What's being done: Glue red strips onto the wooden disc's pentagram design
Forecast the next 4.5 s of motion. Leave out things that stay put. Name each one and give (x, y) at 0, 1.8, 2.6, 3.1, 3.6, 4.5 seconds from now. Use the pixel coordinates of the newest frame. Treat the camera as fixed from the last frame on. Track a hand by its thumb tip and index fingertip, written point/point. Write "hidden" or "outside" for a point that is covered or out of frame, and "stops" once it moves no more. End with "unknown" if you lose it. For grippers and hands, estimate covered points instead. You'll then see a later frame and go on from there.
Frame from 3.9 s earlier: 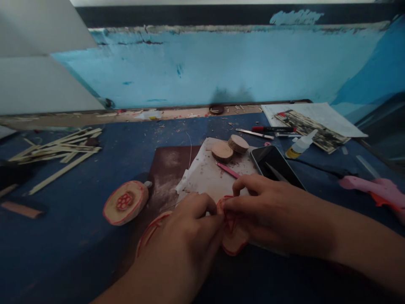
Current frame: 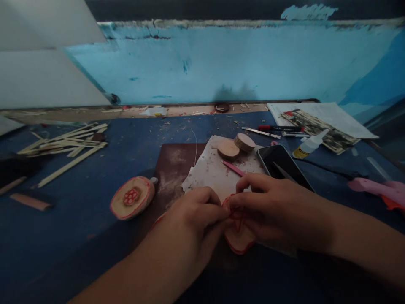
wooden disc with red pentagram: (239, 227) (243, 234) (241, 229) stops
left hand: (227, 217)/(234, 232) (226, 232)/(228, 244) unknown
right hand: (242, 218)/(228, 212) (248, 222)/(236, 216) (245, 219)/(231, 213) (244, 219)/(235, 217) (245, 216)/(233, 214) (246, 219)/(233, 213)

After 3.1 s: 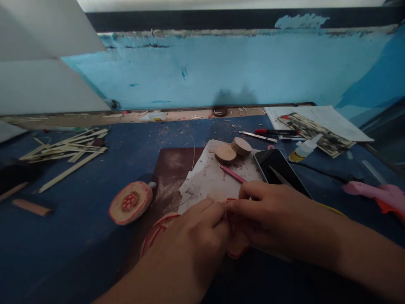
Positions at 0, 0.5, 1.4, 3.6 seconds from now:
left hand: (221, 236)/(231, 245) (227, 228)/(228, 240) (227, 238)/(237, 251) unknown

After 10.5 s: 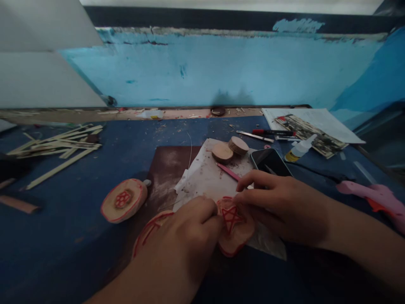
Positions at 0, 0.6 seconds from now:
right hand: (248, 204)/(234, 207) (238, 221)/(224, 213)

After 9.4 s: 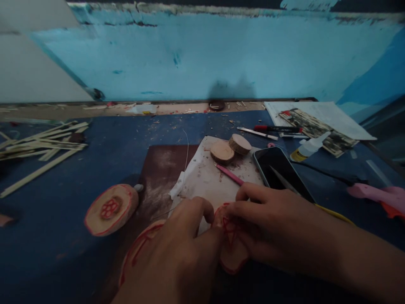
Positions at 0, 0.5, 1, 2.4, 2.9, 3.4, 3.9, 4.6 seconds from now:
left hand: (213, 242)/(217, 254) (216, 241)/(218, 249) (215, 235)/(222, 253) (221, 238)/(221, 245) (210, 236)/(218, 252) (211, 239)/(217, 259) (215, 237)/(213, 260) unknown
right hand: (238, 230)/(227, 225) (239, 229)/(227, 225) (239, 230)/(229, 225) (235, 232)/(227, 226) (235, 233)/(230, 228) (236, 227)/(234, 230) stops

